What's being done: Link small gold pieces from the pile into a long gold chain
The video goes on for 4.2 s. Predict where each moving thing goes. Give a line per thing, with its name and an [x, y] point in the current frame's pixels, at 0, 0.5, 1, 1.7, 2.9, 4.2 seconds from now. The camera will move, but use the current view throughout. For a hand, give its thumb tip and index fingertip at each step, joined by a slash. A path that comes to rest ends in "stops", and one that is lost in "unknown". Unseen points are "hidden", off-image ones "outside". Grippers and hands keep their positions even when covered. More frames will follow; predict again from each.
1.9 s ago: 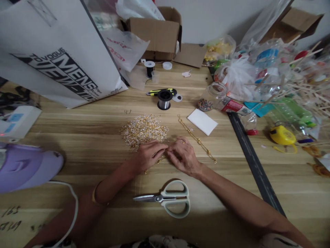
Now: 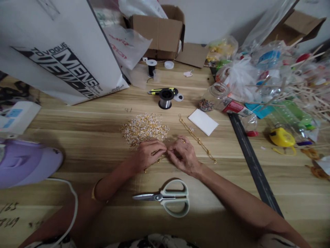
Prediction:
left hand: [166, 150]/[168, 153] [167, 150]/[167, 151] [167, 152]/[165, 152] [164, 149]/[166, 151] [162, 145]/[169, 144] [165, 147]/[163, 151]

